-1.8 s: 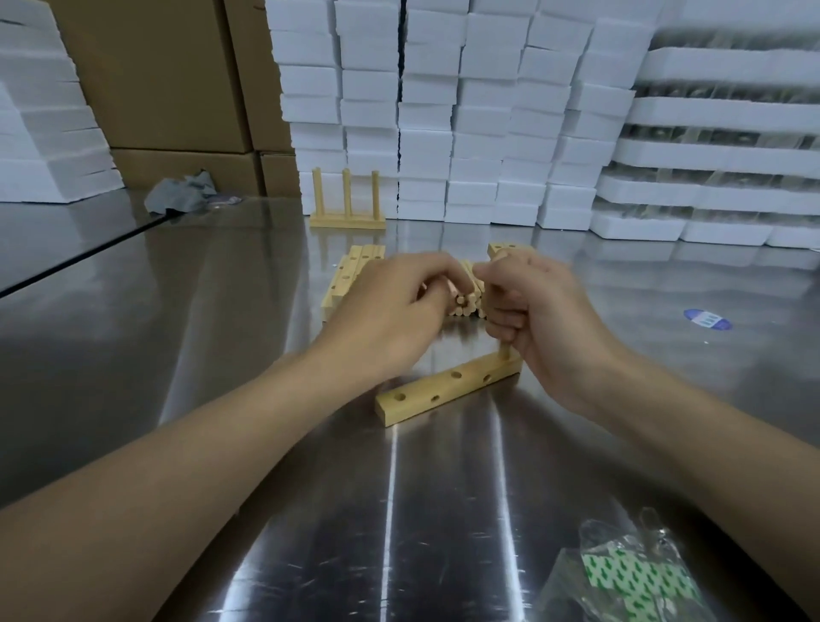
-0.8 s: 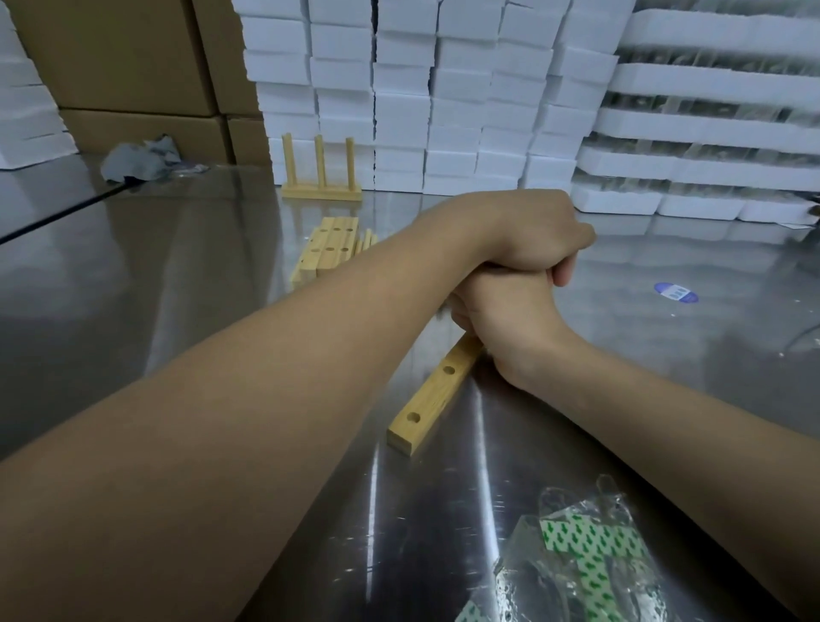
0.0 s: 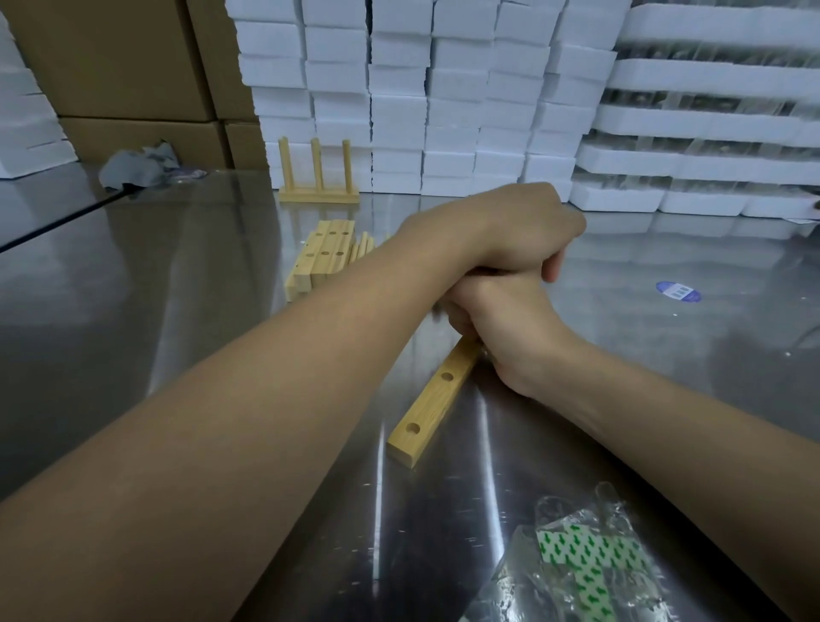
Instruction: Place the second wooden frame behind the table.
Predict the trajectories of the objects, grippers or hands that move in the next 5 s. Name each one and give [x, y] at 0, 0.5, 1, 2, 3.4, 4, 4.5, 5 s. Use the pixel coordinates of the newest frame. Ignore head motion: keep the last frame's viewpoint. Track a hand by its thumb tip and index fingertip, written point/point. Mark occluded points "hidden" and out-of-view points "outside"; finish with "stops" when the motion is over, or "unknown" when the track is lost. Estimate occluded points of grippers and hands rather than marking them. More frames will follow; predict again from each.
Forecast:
wooden base strip with holes: [442, 390] [442, 391] [443, 391] [409, 350] [415, 312] stops
wooden dowel: hidden hidden hidden [382, 260] [343, 260] stops
left hand: [557, 227]/[546, 280] [549, 234]/[541, 269] [556, 215]/[544, 267] [410, 222]/[403, 215] [362, 207]/[352, 261] [350, 173]/[371, 253] [359, 157]/[400, 233] [382, 190]/[401, 257]

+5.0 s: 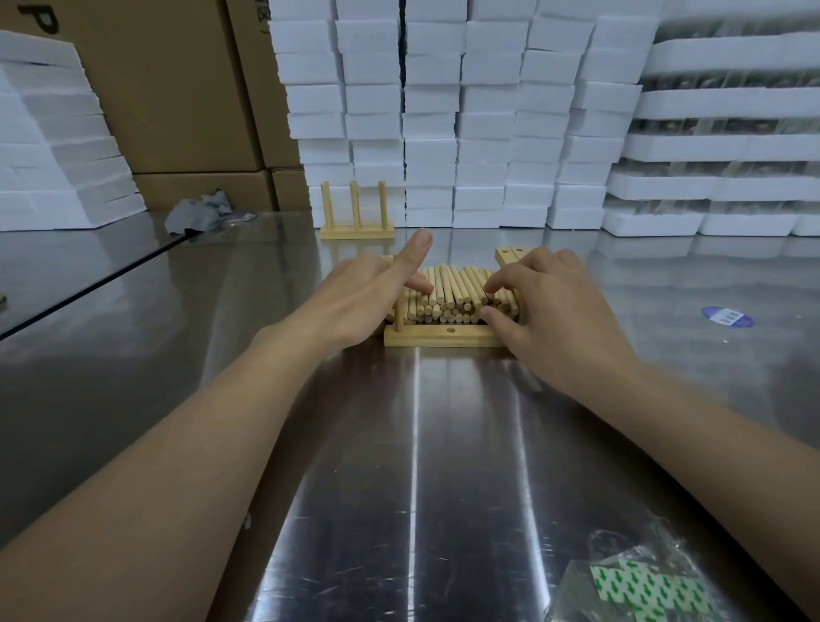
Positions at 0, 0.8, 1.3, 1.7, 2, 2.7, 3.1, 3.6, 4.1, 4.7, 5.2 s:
wooden dowel: hidden hidden [482, 281] [492, 285] [512, 232] [455, 240] [446, 245] [450, 280] [455, 293] [454, 298] [461, 300]
left hand: [422, 229]/[438, 289] [420, 223]/[437, 290] [414, 212]/[437, 284] [411, 205]/[439, 277] [394, 184]/[434, 228] [442, 219]/[443, 229] [439, 218]/[422, 197] [455, 259]/[446, 242] [469, 275]/[456, 258] [464, 284]/[459, 268] [471, 289]/[478, 274]
right hand: [482, 303]/[488, 281] [485, 305]/[491, 283] [495, 299]/[484, 291] [490, 291]/[488, 285] [532, 236]/[529, 235] [500, 259]/[504, 251] [469, 278]/[481, 274] [466, 343]/[466, 329] [487, 337]/[467, 336] [486, 336]/[466, 335] [457, 325]/[470, 332]

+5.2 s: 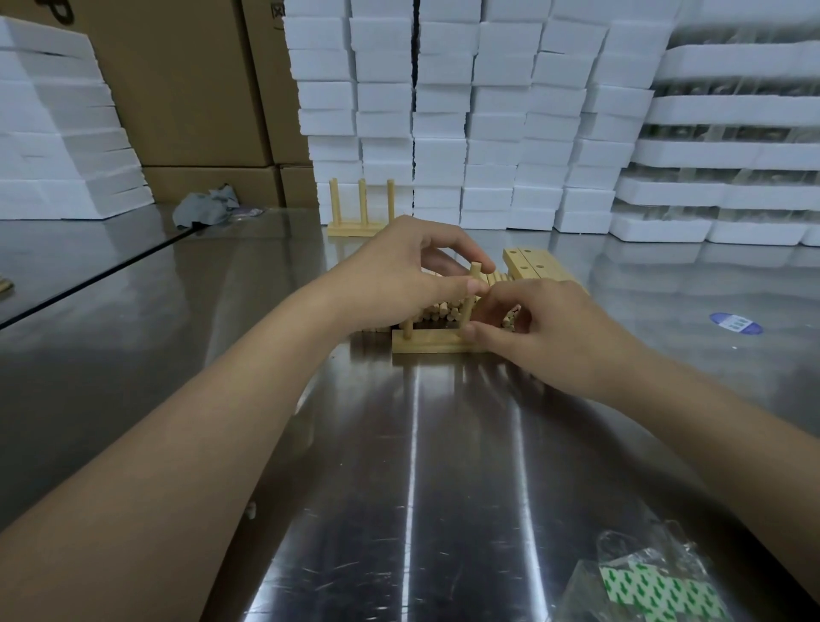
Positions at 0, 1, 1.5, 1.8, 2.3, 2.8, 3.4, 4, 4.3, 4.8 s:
wooden dowel: [470, 298] [465, 293] [467, 295] [466, 297] [466, 295] [466, 297] [466, 297] [456, 299] stops
left hand: [481, 286]/[488, 272] [463, 248]/[477, 248] [473, 244]/[474, 248] [470, 246]/[472, 250] [475, 249]/[474, 247] [477, 249]/[475, 249] [477, 252]/[473, 252] [464, 251]/[462, 253] [466, 255]/[463, 259] [468, 263]/[465, 269]
right hand: [465, 323]/[478, 330] [460, 317]/[465, 329] [454, 303]/[463, 321] [448, 306]/[468, 324] [449, 300]/[464, 318] [444, 303]/[472, 319] [445, 304]/[473, 318] [520, 286]/[508, 273] [494, 304]/[488, 279] [489, 303]/[489, 294]

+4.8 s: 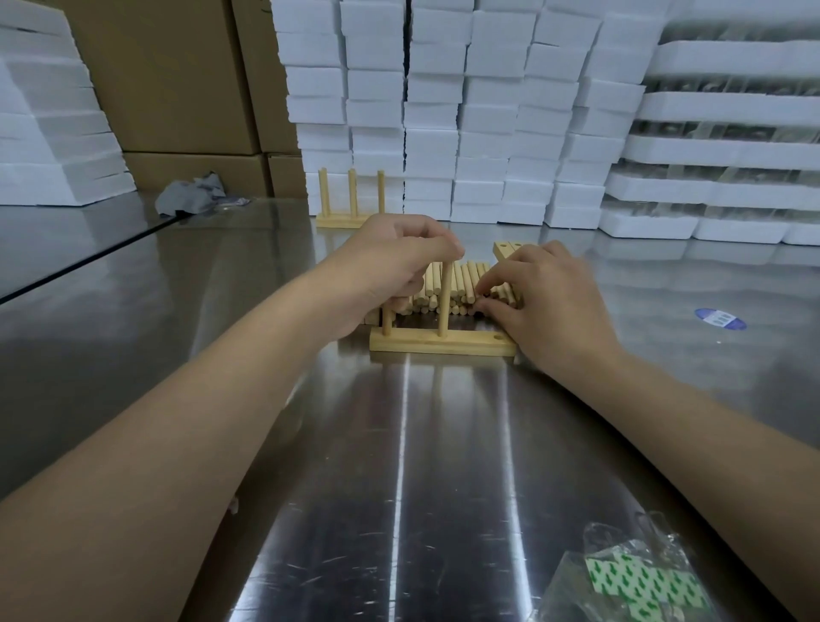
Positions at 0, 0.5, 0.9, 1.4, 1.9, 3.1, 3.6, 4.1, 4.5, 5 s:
wooden base strip with holes: [442, 342] [426, 352] [416, 348] stops
wooden dowel: [387, 317] [369, 307] [356, 304] stops
wooden dowel: [445, 295] [428, 303] [417, 300] [417, 300] [417, 300] [417, 300] [417, 300] [417, 300] [417, 300] [425, 301]
wooden dowel: hidden [495, 246] [483, 227] [462, 240] [462, 244] [464, 225] [467, 230] [459, 282] [495, 244] [487, 297]
left hand: [458, 255]/[456, 261] [442, 264]/[440, 263] [451, 224]/[446, 220] [416, 236]/[415, 214] [407, 247]/[410, 216] [416, 228]/[419, 208] [426, 230]/[424, 210] [442, 231]/[443, 220] [438, 248]/[440, 241] [442, 240]/[440, 248]
right hand: [480, 296]/[479, 287] [520, 235]/[515, 232] [529, 231]/[517, 215] [497, 260]/[504, 247] [497, 270]/[508, 253] [513, 231]/[509, 221] [512, 234]/[518, 235] [461, 293]/[458, 296] [515, 226]/[515, 231] [478, 275]/[485, 293]

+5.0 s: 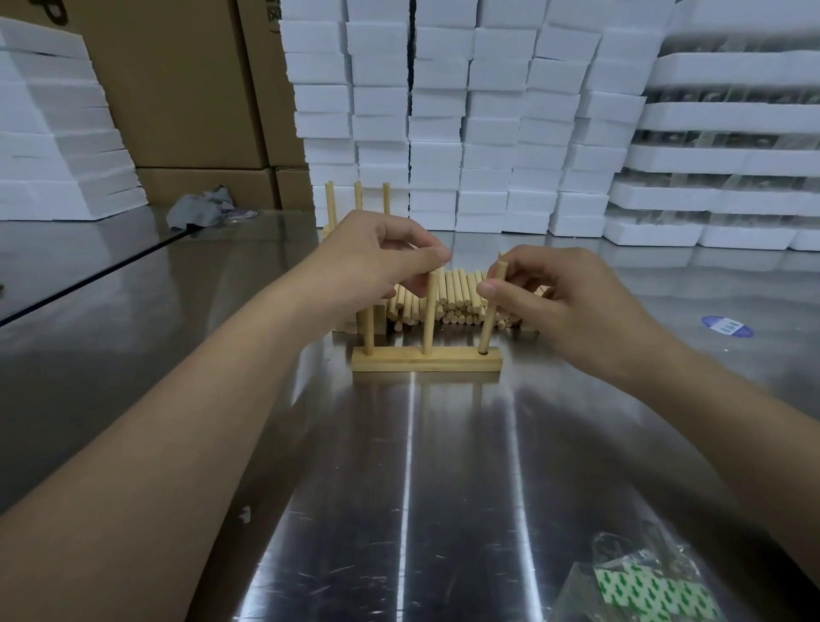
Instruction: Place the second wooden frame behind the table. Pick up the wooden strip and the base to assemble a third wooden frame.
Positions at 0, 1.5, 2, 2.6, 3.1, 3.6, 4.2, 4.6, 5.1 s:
wooden base strip with holes: [427, 359] [431, 363] [424, 361] [425, 319] [364, 230] [356, 236] stops
wooden dowel: [368, 327] hidden hidden [363, 253] [313, 189] [323, 201] stops
wooden dowel: [430, 312] hidden [425, 318] [435, 264] [362, 193] [356, 206] stops
wooden dowel: [492, 308] [491, 313] [486, 318] [501, 273] [406, 194] [389, 211] stops
left hand: [447, 252]/[445, 260] [502, 251]/[445, 297] [453, 170]/[449, 251] [260, 223]/[311, 266] [270, 233]/[314, 267] [274, 232]/[315, 264] [275, 230]/[314, 242] stops
right hand: [483, 285]/[490, 303] [469, 310]/[506, 328] [466, 337]/[493, 327] [486, 333]/[491, 331] [402, 230]/[408, 231] [390, 241]/[397, 235] [392, 240]/[404, 232] [371, 231]/[401, 228] [372, 230]/[399, 230]

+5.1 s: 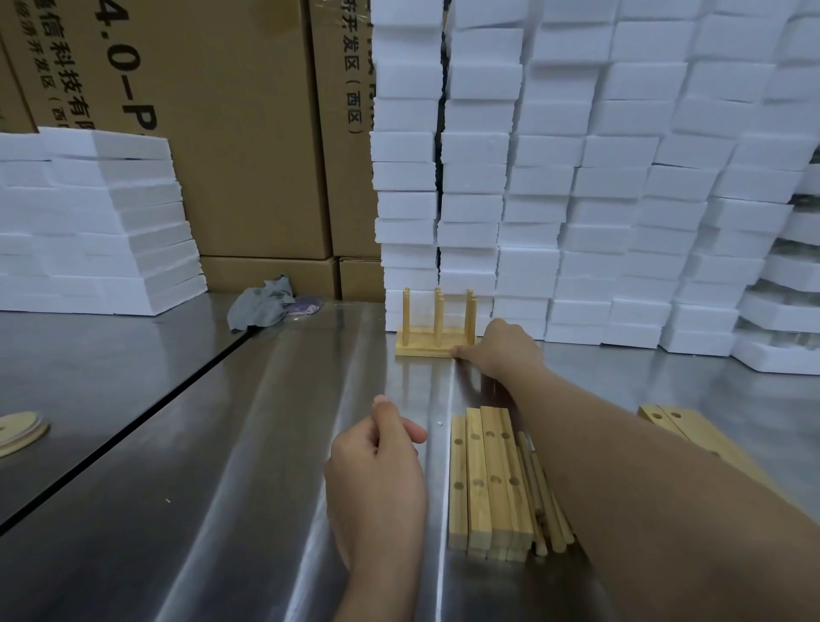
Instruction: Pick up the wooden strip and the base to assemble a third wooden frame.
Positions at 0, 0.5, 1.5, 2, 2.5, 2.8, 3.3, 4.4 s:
wooden base strip with holes: [436, 351] [433, 351] [432, 351] [433, 351] [448, 371] stops
wooden base strip with holes: [478, 480] [478, 480] [478, 480] [478, 480] [478, 480] [478, 480] [466, 473] [777, 481]
left hand: [376, 393]/[424, 413] [377, 392]/[426, 416] [379, 395]/[428, 419] [376, 395]/[424, 417] [399, 400]/[431, 417] [457, 411]/[451, 454] [469, 430]/[441, 479] [684, 474]/[671, 467]
right hand: [454, 345]/[488, 347] [452, 346]/[484, 347] [451, 348]/[483, 349] [450, 348]/[484, 350] [682, 336]/[687, 370] [796, 451]/[781, 488] [803, 448]/[766, 483] outside/[767, 437]

